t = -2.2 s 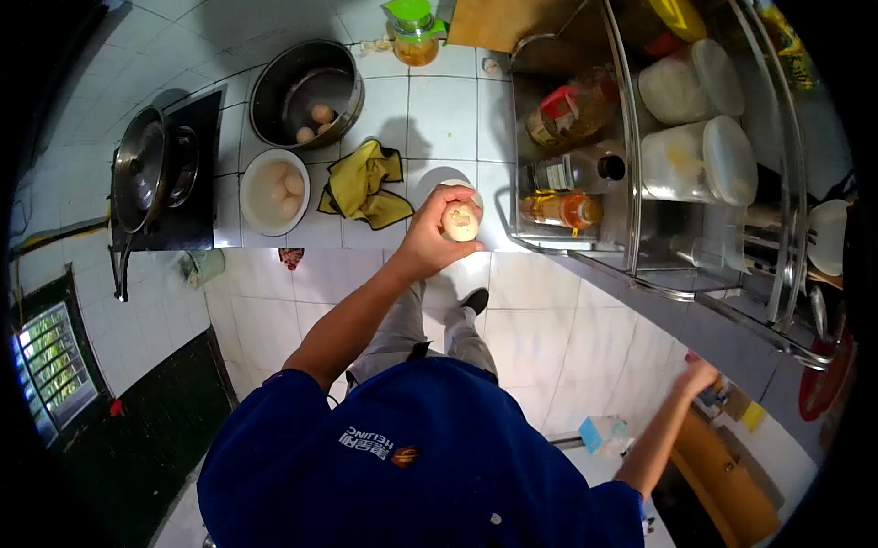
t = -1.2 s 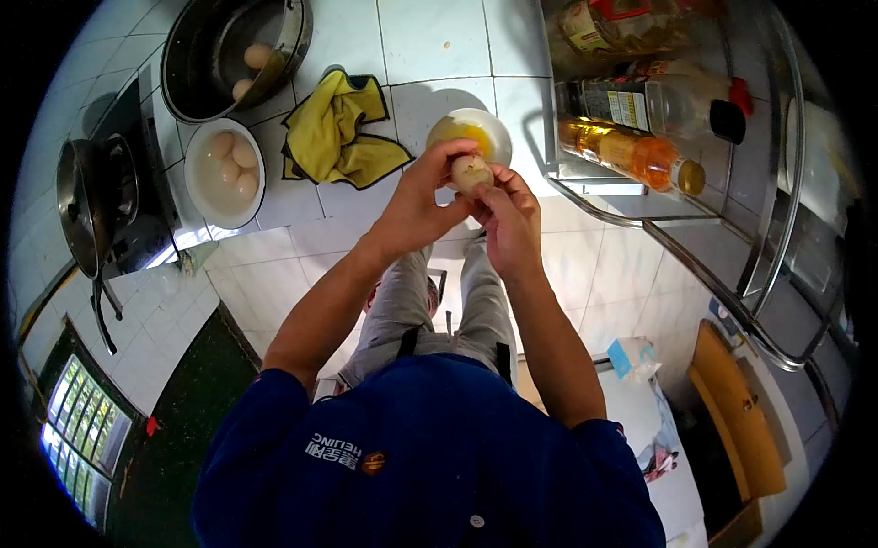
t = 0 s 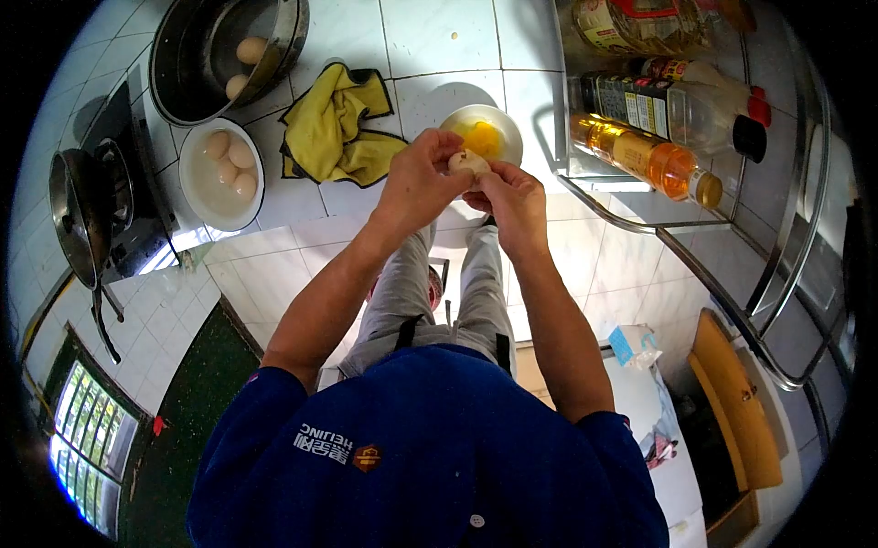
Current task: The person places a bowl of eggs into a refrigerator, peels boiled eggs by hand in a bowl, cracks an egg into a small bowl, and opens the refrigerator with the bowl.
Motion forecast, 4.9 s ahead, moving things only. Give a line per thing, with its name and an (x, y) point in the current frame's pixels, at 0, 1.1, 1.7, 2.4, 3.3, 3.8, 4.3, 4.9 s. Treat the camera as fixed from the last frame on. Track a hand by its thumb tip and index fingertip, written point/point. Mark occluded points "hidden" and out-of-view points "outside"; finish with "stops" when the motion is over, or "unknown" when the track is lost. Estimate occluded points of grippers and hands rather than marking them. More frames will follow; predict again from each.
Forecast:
cracked egg (large shell): (468, 167) (464, 164) (461, 158) (465, 152) (477, 178) (488, 197) (487, 175) (480, 168)
small eggshell piece: hidden hidden hidden (507, 176) (509, 195) (508, 203) (517, 189) (527, 190)
left hand: (469, 173)/(458, 144) (471, 170)/(447, 140) (463, 157)/(443, 133) (470, 173)/(458, 134) (476, 197)/(474, 160) (484, 218)/(481, 182) (484, 199)/(480, 158) (471, 159)/(440, 130)
right hand: (480, 167)/(472, 166) (477, 164)/(468, 169) (490, 172)/(479, 167) (498, 187)/(518, 165) (495, 201)/(529, 169) (497, 206)/(533, 169) (505, 200)/(538, 167) (517, 197)/(546, 165)

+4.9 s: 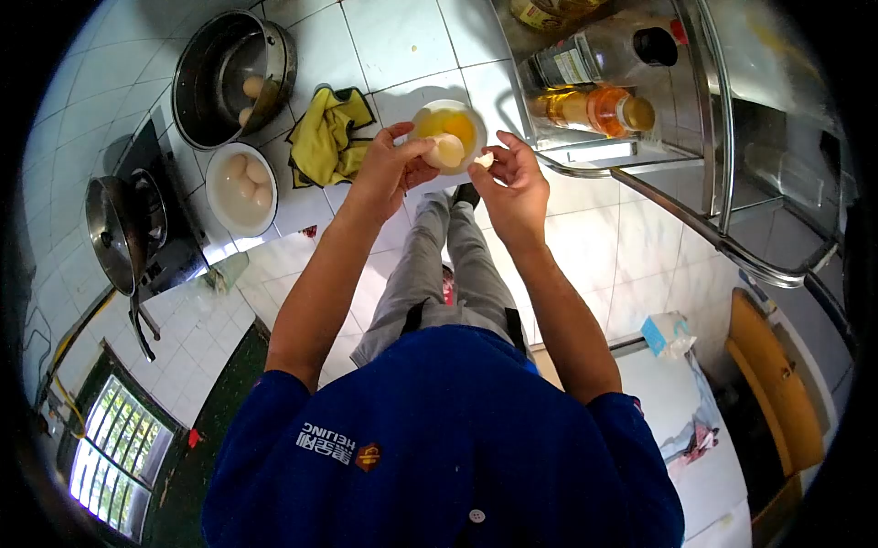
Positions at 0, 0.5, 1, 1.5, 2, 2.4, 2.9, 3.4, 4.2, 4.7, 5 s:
small eggshell piece: (483, 160) (481, 165) (480, 167) (480, 166) (465, 161) (458, 169) (452, 185) (449, 189) hidden hidden hidden
left hand: (429, 142)/(408, 126) (415, 140)/(406, 114) (414, 150)/(406, 101) (449, 162)/(450, 129) (441, 159)/(432, 116) (442, 167)/(438, 132) (441, 172)/(435, 135) (441, 164)/(427, 114) (440, 156)/(421, 103) stops
right hand: (473, 167)/(497, 137) (471, 173)/(495, 142) (469, 178)/(496, 143) (470, 177)/(496, 143) (458, 173)/(479, 139) (452, 181)/(470, 133) (451, 199)/(448, 143) (450, 205)/(443, 151) (466, 151)/(464, 127) (453, 152)/(457, 130) (458, 149)/(457, 132)

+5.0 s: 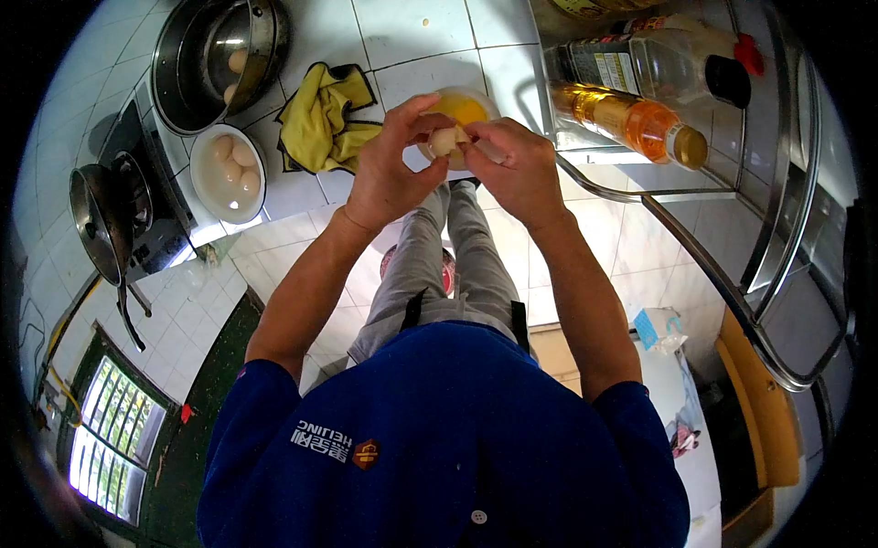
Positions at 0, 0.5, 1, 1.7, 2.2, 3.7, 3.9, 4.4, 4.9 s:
cracked egg (large shell): (444, 141) (437, 140) (437, 145) (425, 137) (431, 143) (437, 166) (427, 166) (429, 188) (355, 280)
small eggshell piece: hidden hidden hidden hidden hidden (472, 161) (501, 164) (479, 209) hidden
left hand: (445, 158)/(433, 96) (432, 157)/(425, 95) (425, 158)/(449, 122) (423, 157)/(422, 104) (432, 156)/(433, 120) (418, 172)/(413, 137) (401, 172)/(403, 138) (400, 194)/(404, 156) (359, 283)/(352, 235)
right hand: (470, 148)/(471, 128) (470, 146)/(470, 128) (475, 148)/(468, 130) (491, 139)/(487, 128) (492, 147)/(491, 133) (484, 168)/(486, 151) (505, 172)/(508, 156) (498, 216)/(501, 193) (408, 326)/(351, 279)

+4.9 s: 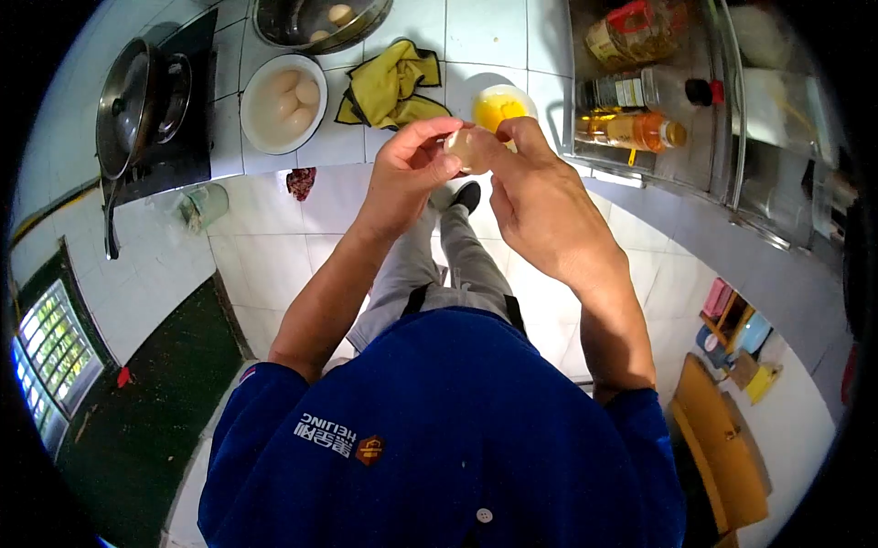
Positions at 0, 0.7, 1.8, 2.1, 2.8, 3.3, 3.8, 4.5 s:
cracked egg (large shell): (464, 148) (246, 190) (138, 279) (146, 240) hidden hidden hidden hidden
left hand: (458, 160)/(459, 126) (259, 203)/(253, 154) (137, 284)/(138, 281) (145, 238)/(144, 238) (175, 248)/(173, 246) (200, 171)/(224, 159) (379, 109)/(381, 77) (379, 115)/(380, 83)
right hand: (507, 185)/(478, 131) (247, 234)/(211, 155) (147, 277)/(150, 268) (153, 259)/(157, 252) (168, 267)/(171, 264) (222, 217)/(217, 201) (389, 116)/(414, 88) (506, 153)/(502, 152)

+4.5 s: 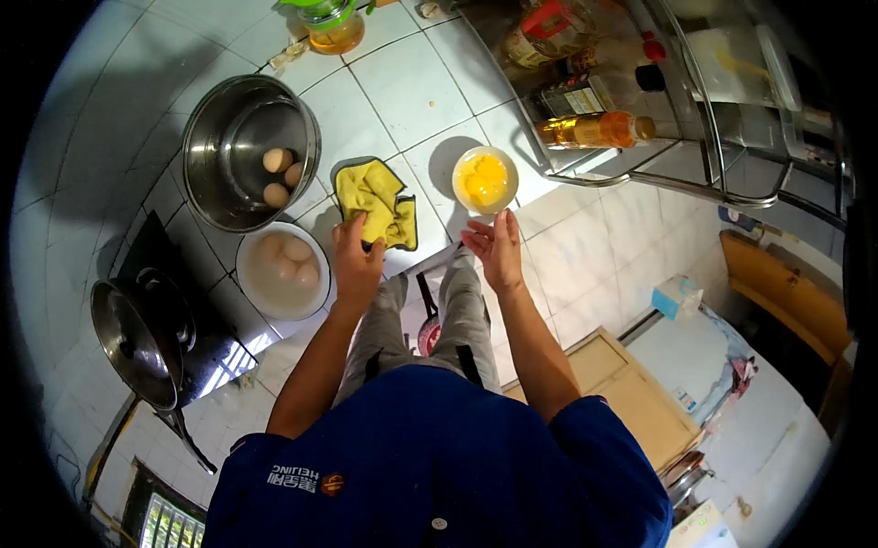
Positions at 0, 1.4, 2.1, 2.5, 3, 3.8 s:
small white bowl of raw egg: (484, 179) (691, 296) (767, 282) (797, 259) (817, 243) hidden
yellow cloth: (375, 204) (408, 222) stops
grey refrigerator door: hidden (795, 222) (795, 222) hidden hidden (844, 231)
left hand: (377, 241)/(361, 213) (690, 311)/(688, 286) (776, 305)/(772, 282) (811, 285)/(801, 259) (833, 275)/(822, 247) unknown
right hand: (503, 213)/(495, 207) (738, 310)/(713, 289) unknown

